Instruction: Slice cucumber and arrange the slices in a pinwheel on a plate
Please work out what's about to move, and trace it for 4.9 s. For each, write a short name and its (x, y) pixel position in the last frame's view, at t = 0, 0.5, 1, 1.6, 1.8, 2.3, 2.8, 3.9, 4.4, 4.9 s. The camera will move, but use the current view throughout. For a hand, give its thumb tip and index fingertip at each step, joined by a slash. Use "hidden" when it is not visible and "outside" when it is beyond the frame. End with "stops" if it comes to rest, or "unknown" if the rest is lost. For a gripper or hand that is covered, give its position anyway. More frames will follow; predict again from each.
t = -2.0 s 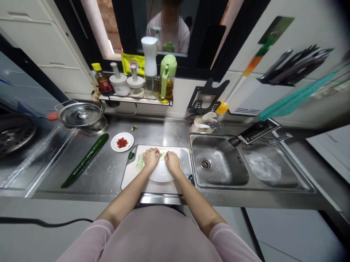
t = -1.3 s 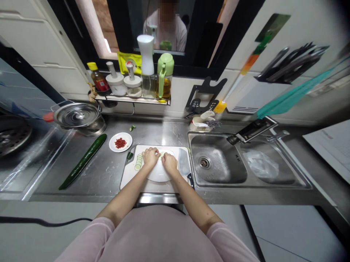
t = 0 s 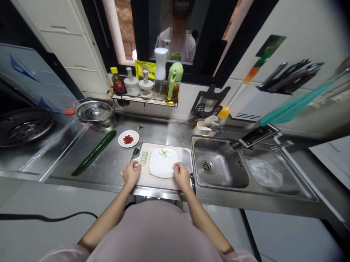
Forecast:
thin cucumber slice: (143, 162) (142, 163) (148, 161) (159, 160) (160, 160) (162, 155) (162, 155) (164, 159) (170, 167) (171, 166)
left hand: (139, 165)/(138, 163) (141, 163)/(140, 162) (145, 161)/(145, 157) (156, 159)/(155, 156) (158, 156)/(158, 155) (162, 154)/(161, 149) (162, 155)/(159, 146) (164, 155)/(161, 146) (169, 165)/(167, 159) (170, 165)/(171, 160)
right hand: (176, 166)/(174, 166) (176, 168)/(174, 167) (172, 165)/(170, 165) (162, 159)/(162, 161) (164, 159)/(162, 160) (164, 157)/(162, 157) (164, 157)/(163, 159) (165, 157)/(164, 159) (170, 167)/(172, 170) (174, 167)/(173, 170)

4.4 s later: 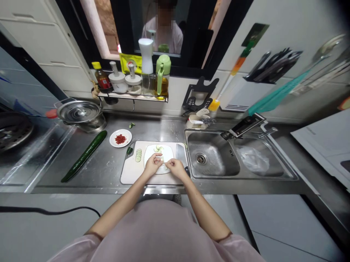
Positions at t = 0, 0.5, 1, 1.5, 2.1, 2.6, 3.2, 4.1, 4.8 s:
thin cucumber slice: (165, 163) (166, 162) (168, 158) stops
left hand: (164, 161)/(162, 155) (165, 160)/(166, 155) (166, 156)/(167, 153) (167, 156)/(167, 154) (168, 156)/(167, 154) (168, 156)/(167, 154) (167, 156)/(167, 154) (135, 160)/(133, 158) (137, 159)/(137, 158)
right hand: (166, 163)/(167, 166) (169, 162)/(169, 165) (170, 159)/(170, 160) (170, 161)/(169, 161) (170, 161)/(170, 161) (169, 162)/(169, 160) (173, 160)/(173, 157) (172, 158)/(170, 158) (173, 161)/(171, 161)

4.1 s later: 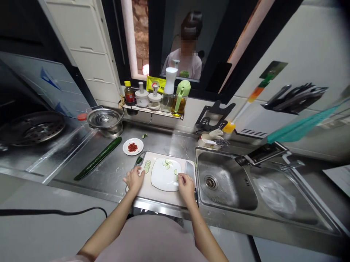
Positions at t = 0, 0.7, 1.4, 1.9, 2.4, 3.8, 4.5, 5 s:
thin cucumber slice: (146, 170) (146, 170) (165, 167) stops
left hand: (143, 171)/(141, 169) (144, 171)/(145, 169) (164, 166)/(163, 161) (167, 164)/(166, 163) (166, 165)/(167, 164) (165, 167)/(166, 165) (167, 168)/(167, 161) (166, 168)/(165, 165)
right hand: (180, 176)/(177, 175) (181, 179)/(178, 179) (166, 166)/(165, 166) (169, 164)/(168, 167) (169, 164)/(169, 167) (169, 165)/(169, 169) (169, 170)/(169, 173) (168, 169)/(171, 173)

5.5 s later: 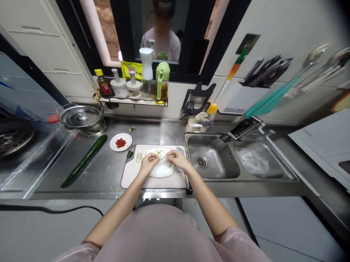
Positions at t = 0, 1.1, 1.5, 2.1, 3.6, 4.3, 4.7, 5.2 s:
thin cucumber slice: (163, 157) (168, 159) (169, 159) (171, 160) (170, 160) stops
left hand: (160, 158)/(158, 157) (164, 161)/(165, 160) (164, 161)/(165, 160) (168, 160)/(167, 160) (166, 158)/(166, 157) (135, 163)/(134, 161) (139, 159)/(135, 159) (137, 160)/(137, 159)
right hand: (167, 157)/(166, 157) (173, 159)/(172, 159) (173, 160)/(173, 157) (175, 159)/(175, 159) (174, 160)/(175, 162) (173, 163)/(174, 166) (172, 166)/(173, 169) (171, 165)/(171, 168)

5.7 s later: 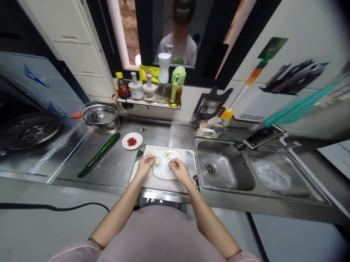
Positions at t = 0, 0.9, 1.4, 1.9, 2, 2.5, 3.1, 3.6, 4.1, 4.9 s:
thin cucumber slice: (157, 160) (164, 163) (164, 162) (166, 153) (166, 152) (168, 150) (169, 152) (168, 156) (166, 168) (166, 172)
left hand: (156, 158)/(155, 158) (161, 159)/(164, 167) (164, 159)/(164, 165) (168, 152)/(165, 154) (168, 150)/(165, 151) (168, 147)/(165, 147) (169, 147)/(166, 141) (168, 151)/(165, 145) (164, 165)/(165, 159) (164, 170)/(166, 168)
right hand: (169, 163)/(170, 164) (165, 161)/(165, 161) (166, 162)/(164, 162) (168, 154)/(167, 154) (168, 153)/(166, 153) (169, 149)/(168, 153) (171, 148)/(170, 153) (170, 153)/(169, 157) (168, 168)/(169, 172) (168, 173)/(168, 173)

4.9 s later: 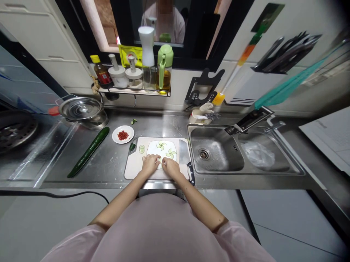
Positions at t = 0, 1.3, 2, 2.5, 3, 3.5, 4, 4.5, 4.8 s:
thin cucumber slice: (142, 151) (142, 151) (142, 151) (142, 151) (142, 151) (142, 150) (143, 146) (152, 141) (153, 142)
left hand: (159, 161)/(160, 158) (159, 161)/(160, 159) (159, 161)/(160, 159) (160, 161)/(161, 159) (143, 151)/(141, 149) (142, 150)/(141, 150) (144, 143)/(143, 144) (151, 139)/(150, 137) (153, 141)/(152, 138)
right hand: (163, 163)/(163, 162) (162, 166)/(161, 165) (162, 165)/(162, 165) (163, 166)/(162, 165) (166, 162)/(165, 160) (168, 162)/(166, 161) (168, 158)/(166, 157) (155, 139)/(154, 139) (155, 139)/(153, 141)

